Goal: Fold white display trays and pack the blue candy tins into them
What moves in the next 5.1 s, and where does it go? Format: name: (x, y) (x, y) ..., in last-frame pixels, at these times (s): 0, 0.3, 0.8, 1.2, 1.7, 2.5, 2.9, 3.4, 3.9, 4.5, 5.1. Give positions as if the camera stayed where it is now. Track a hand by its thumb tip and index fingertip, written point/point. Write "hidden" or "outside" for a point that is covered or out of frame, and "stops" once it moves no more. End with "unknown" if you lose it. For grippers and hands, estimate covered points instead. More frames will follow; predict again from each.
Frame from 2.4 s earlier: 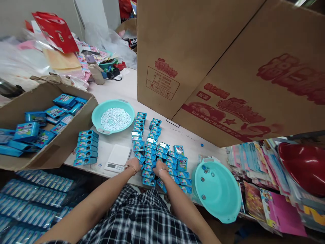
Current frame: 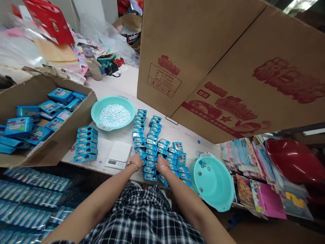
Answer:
handful of blue round caps: hidden hidden hidden (182, 171) (179, 173) (174, 175) (162, 179) hidden hidden hidden hidden
left hand: (144, 161)/(140, 160) (144, 161)/(140, 161) (144, 160)/(140, 162) (143, 173)/(145, 172) (154, 171)/(152, 170) (140, 175)/(142, 181) (144, 173)/(150, 177) (148, 172)/(152, 174) unknown
right hand: (156, 164)/(158, 159) (156, 164)/(158, 159) (155, 163)/(159, 161) (179, 168)/(180, 168) (170, 173)/(169, 165) (172, 173)/(172, 170) (160, 172)/(160, 175) (157, 178)/(156, 170) (160, 174)/(161, 172) (201, 172)/(201, 168) (202, 160)/(202, 160)

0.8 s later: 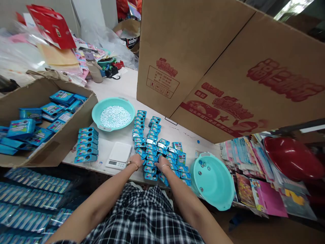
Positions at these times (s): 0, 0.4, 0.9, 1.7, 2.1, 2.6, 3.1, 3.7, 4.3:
handful of blue round caps: hidden (182, 171) (178, 173) (173, 175) (162, 179) hidden hidden hidden hidden
left hand: (144, 160)/(140, 162) (143, 173)/(145, 172) (154, 171)/(151, 171) (140, 175)/(142, 181) (144, 174)/(150, 177) (148, 172)/(152, 175) unknown
right hand: (155, 163)/(159, 161) (179, 168)/(180, 168) (170, 173)/(168, 165) (172, 173)/(172, 170) (159, 172)/(159, 175) (156, 178)/(156, 171) (160, 174)/(161, 172) (201, 173)/(201, 168) (202, 161)/(202, 160)

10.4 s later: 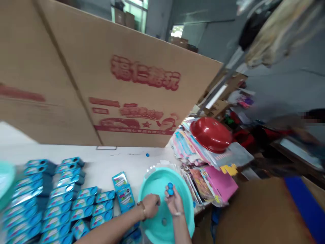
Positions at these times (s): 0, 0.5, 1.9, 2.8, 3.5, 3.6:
left hand: (154, 204)/(159, 203) (20, 182)/(26, 179) unknown
right hand: (173, 184)/(168, 186) (93, 175)/(97, 174) (84, 159)/(88, 155) (80, 162)/(83, 155) (126, 151)/(127, 150) (134, 151)/(136, 150)

